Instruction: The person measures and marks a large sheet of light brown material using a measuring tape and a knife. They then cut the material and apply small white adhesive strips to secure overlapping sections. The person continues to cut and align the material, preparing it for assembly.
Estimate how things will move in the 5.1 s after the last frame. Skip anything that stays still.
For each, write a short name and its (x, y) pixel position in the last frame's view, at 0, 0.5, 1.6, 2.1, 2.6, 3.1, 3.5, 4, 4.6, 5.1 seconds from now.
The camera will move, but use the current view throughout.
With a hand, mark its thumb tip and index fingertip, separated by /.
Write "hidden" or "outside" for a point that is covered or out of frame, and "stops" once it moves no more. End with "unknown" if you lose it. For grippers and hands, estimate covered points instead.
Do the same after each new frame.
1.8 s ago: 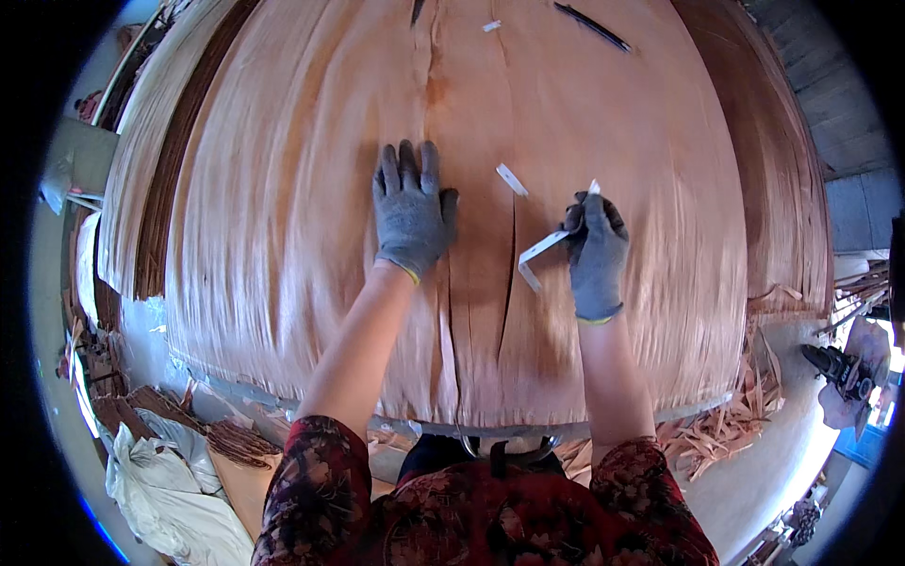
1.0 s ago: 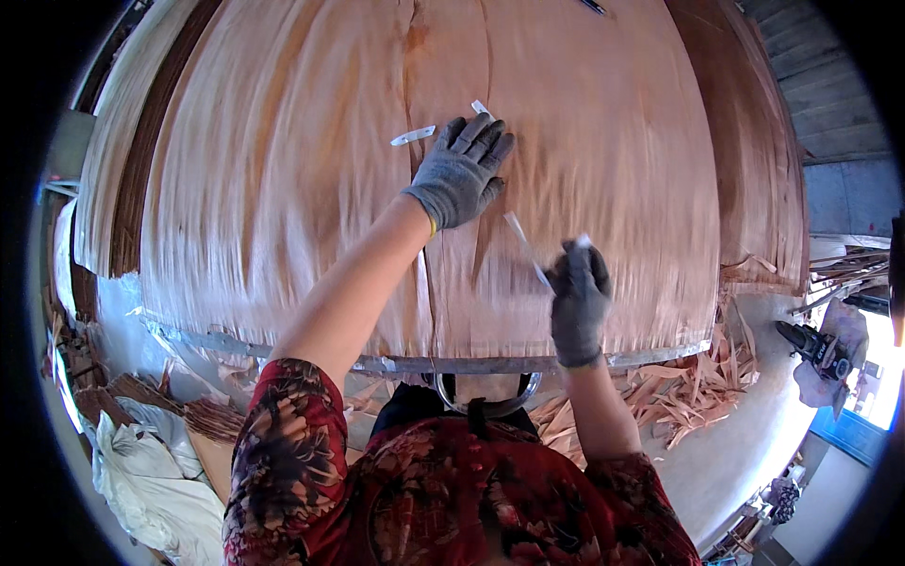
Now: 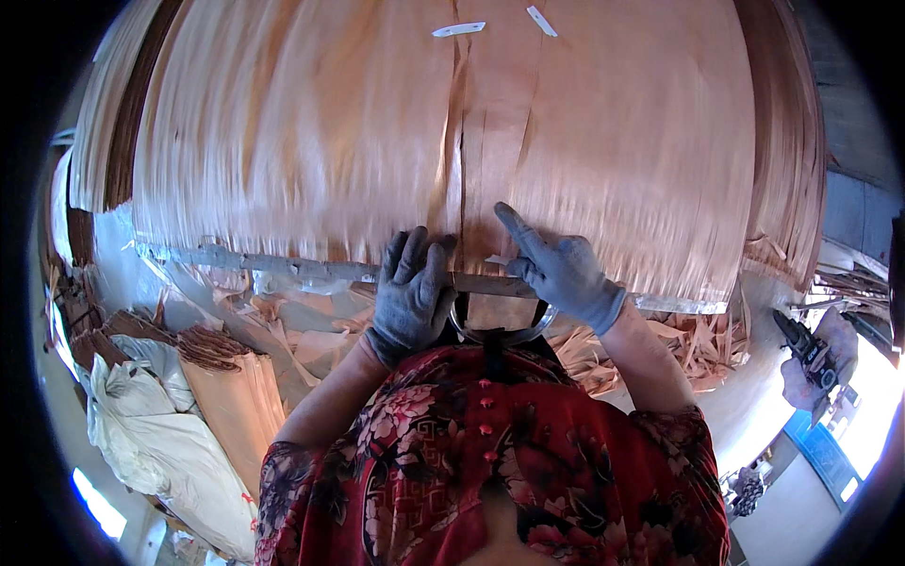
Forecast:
short white tape strip: (498, 260) hidden hidden (454, 131) (451, 134) (471, 138) (478, 183) (524, 106) (517, 102) (522, 235)
left hand: (448, 291)/(439, 242) (483, 304)/(479, 258) (503, 222)/(489, 178) (450, 207)/(437, 152) (453, 188)/(429, 124) (446, 138)/(430, 78) (501, 111)/(484, 49) (509, 111)/(483, 46) (524, 104)/(468, 34) (490, 118)/(439, 54)
right hand: (510, 269)/(507, 205) (505, 257)/(519, 185) (556, 274)/(578, 214) (462, 133)/(459, 74) (465, 128)/(473, 71) (496, 138)/(515, 139) (496, 193)/(504, 188) (537, 111)/(546, 123) (541, 120)/(555, 124) (530, 239)/(531, 232)

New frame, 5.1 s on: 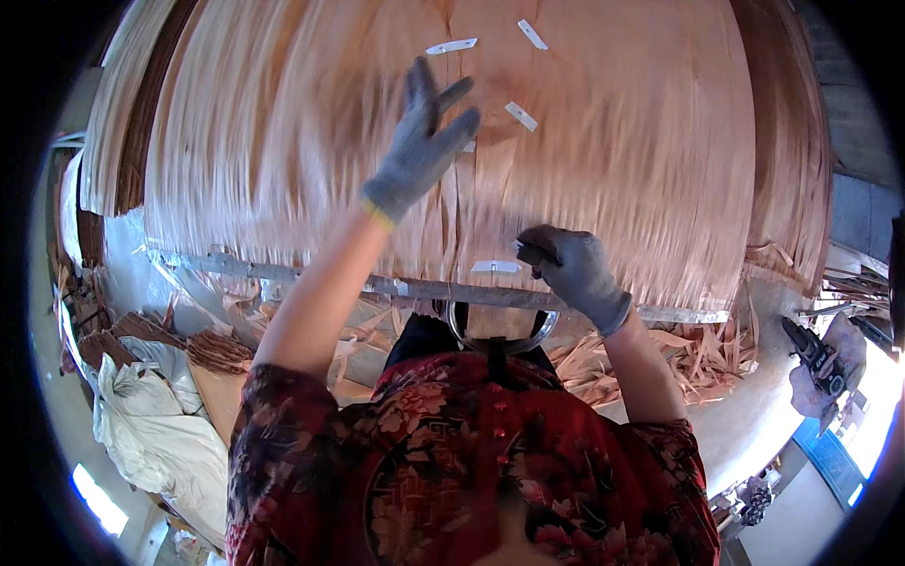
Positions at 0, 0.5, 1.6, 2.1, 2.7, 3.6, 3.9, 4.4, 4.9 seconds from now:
black utility knife: outside outside outside outside outside outside (601, 12) (583, 360) (428, 270)
short white tape strip: (516, 246) (467, 238) hidden hidden hidden hidden hidden hidden hidden
left hand: (481, 133)/(433, 71) (429, 306)/(406, 258) (425, 142)/(384, 91) (419, 159)/(383, 104) (403, 158)/(376, 100) (387, 140)/(358, 96) (401, 121)/(373, 82) (364, 311)/(352, 275) (341, 415)/(326, 402)
right hand: (524, 251)/(525, 243) (473, 244)/(493, 242) (480, 143)/(489, 83) outside outside outside (599, 35)/(604, 33) (569, 346)/(571, 340) (415, 268)/(410, 269)

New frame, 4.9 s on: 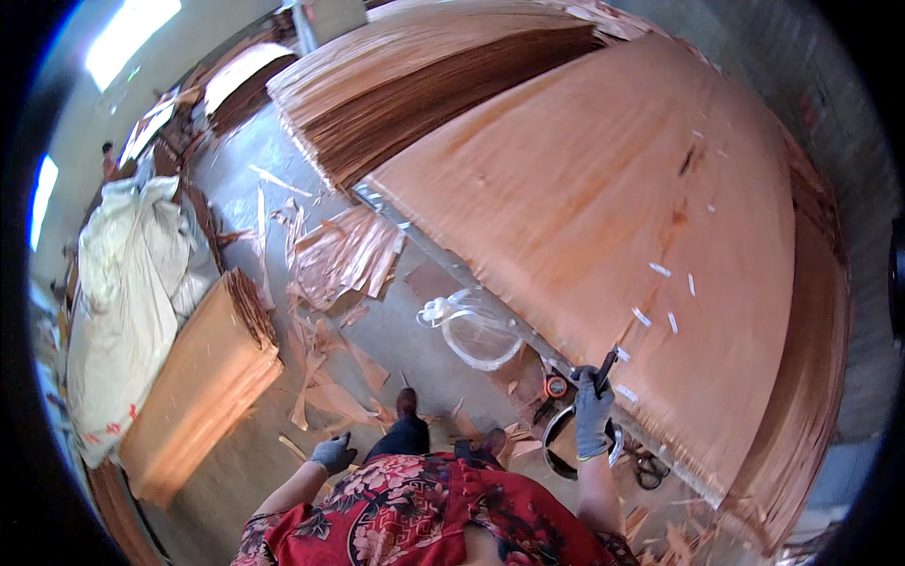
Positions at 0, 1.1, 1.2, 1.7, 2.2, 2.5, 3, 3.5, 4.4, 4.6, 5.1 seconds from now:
large light brown veneer sheet: (636, 205) (636, 205) (636, 205) (636, 205) (636, 205) (636, 205) (636, 205) (623, 237) (623, 182) (618, 176) (621, 228)
black utility knife: (604, 372) (479, 254) (477, 255) (455, 250) (420, 157) (446, 132) (425, 138) (407, 150) (375, 126) (366, 130) (356, 146)
left hand: (355, 452)/(347, 432) (312, 307)/(315, 295) (307, 295)/(312, 281) (324, 201)/(333, 194) (396, 123)/(409, 119) (415, 105)/(427, 103) (494, 87)/(512, 74) (521, 92)/(536, 93) (517, 75)/(530, 78) (507, 78)/(519, 83) (513, 96)/(523, 101)
right hand: (585, 371)/(579, 371) (491, 272)/(497, 256) (488, 275)/(496, 260) (455, 257)/(463, 266) (416, 166)/(423, 168) (439, 135)/(447, 138) (430, 137)/(431, 149) (418, 159)/(416, 158) (381, 135)/(380, 130) (374, 139)/(373, 137) (366, 150)/(365, 156)

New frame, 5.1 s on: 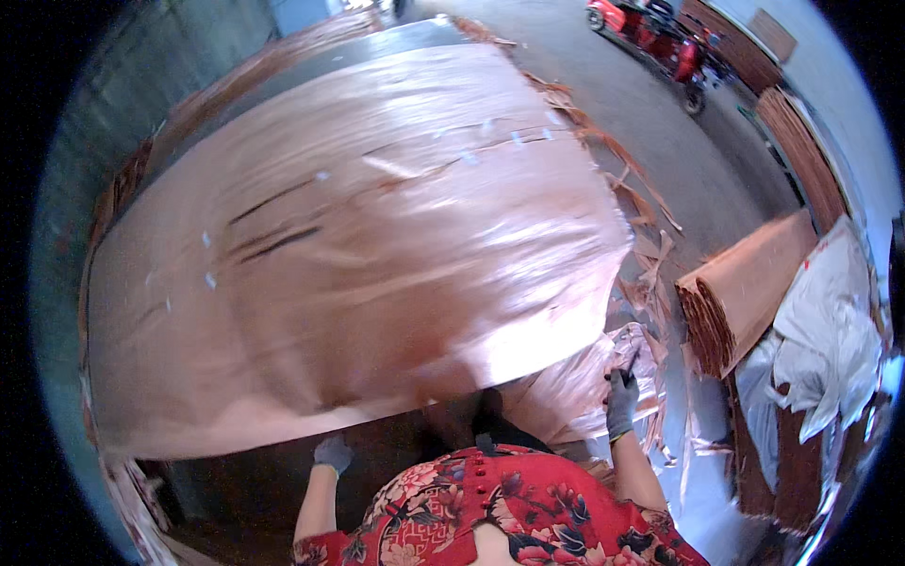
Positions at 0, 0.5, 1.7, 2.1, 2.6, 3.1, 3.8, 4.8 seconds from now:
large light brown veneer sheet: (339, 241) (351, 209) stops
black utility knife: (628, 371) (480, 229) (497, 230) stops
long white tape strip: hidden hidden hidden hidden (626, 125) (597, 100) (556, 55) (488, 54)
left hand: (353, 444)/(342, 436) (432, 323)/(431, 306) (500, 218)/(476, 198) (606, 207)/(596, 199) (563, 135)/(568, 134) (593, 128)/(588, 130) (557, 110)/(558, 114) (502, 99)/(506, 97)
right hand: (612, 371)/(612, 368) (494, 242)/(488, 228) (626, 203)/(618, 199) (563, 179)/(562, 176) (660, 164)/(655, 161) (601, 142)/(597, 146) (558, 84)/(541, 76) (519, 81)/(503, 81)

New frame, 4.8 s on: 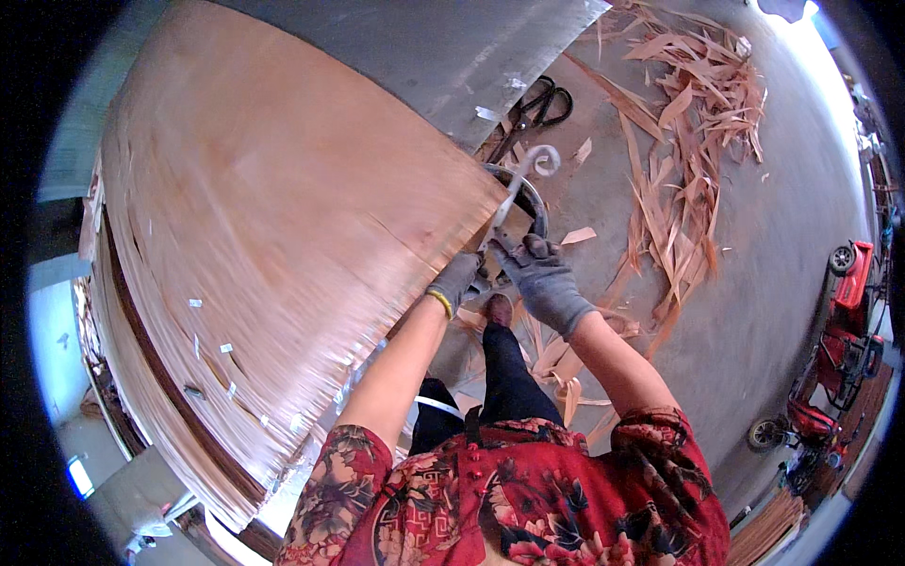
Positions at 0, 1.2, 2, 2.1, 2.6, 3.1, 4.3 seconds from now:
black utility knife: (194, 392) (194, 392) (194, 392) (194, 392) (194, 392) (193, 389) (245, 443)
long white tape strip: (515, 191) (324, 528) (237, 465) (183, 362) (168, 295) (189, 315) (189, 315)
left hand: (481, 256)/(486, 262) (323, 530)/(326, 525) (250, 489)/(271, 494) (254, 494)/(271, 494) (287, 526)/(293, 519) (241, 491)/(246, 485) (166, 366)/(170, 358)
right hand: (526, 277)/(501, 248) (348, 515)/(345, 504) (219, 421)/(219, 416) (161, 318)/(156, 310) (203, 305)/(199, 289) (205, 379)/(199, 365) (246, 436)/(251, 431)

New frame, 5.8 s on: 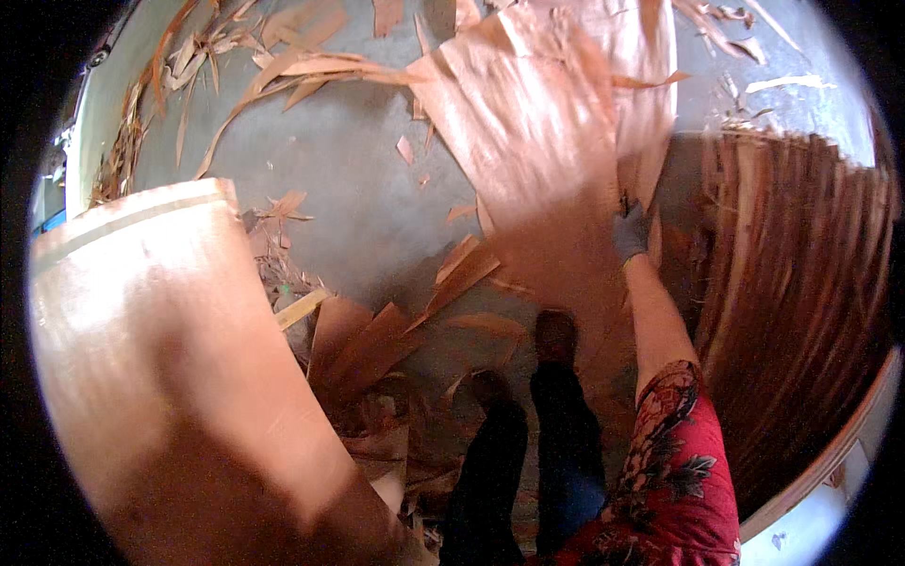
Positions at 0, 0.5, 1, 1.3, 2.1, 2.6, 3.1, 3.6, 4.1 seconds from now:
black utility knife: (624, 207) (608, 253) (763, 455) hidden hidden hidden outside hidden hidden
small light brown veneer piece: (530, 163) (530, 167) (703, 463) hidden hidden outside outside outside outside
left hand: (168, 505)/(141, 482) (150, 529)/(123, 502) unknown
right hand: (620, 210)/(634, 205) (598, 251)/(604, 252) (730, 435)/(735, 427) unknown

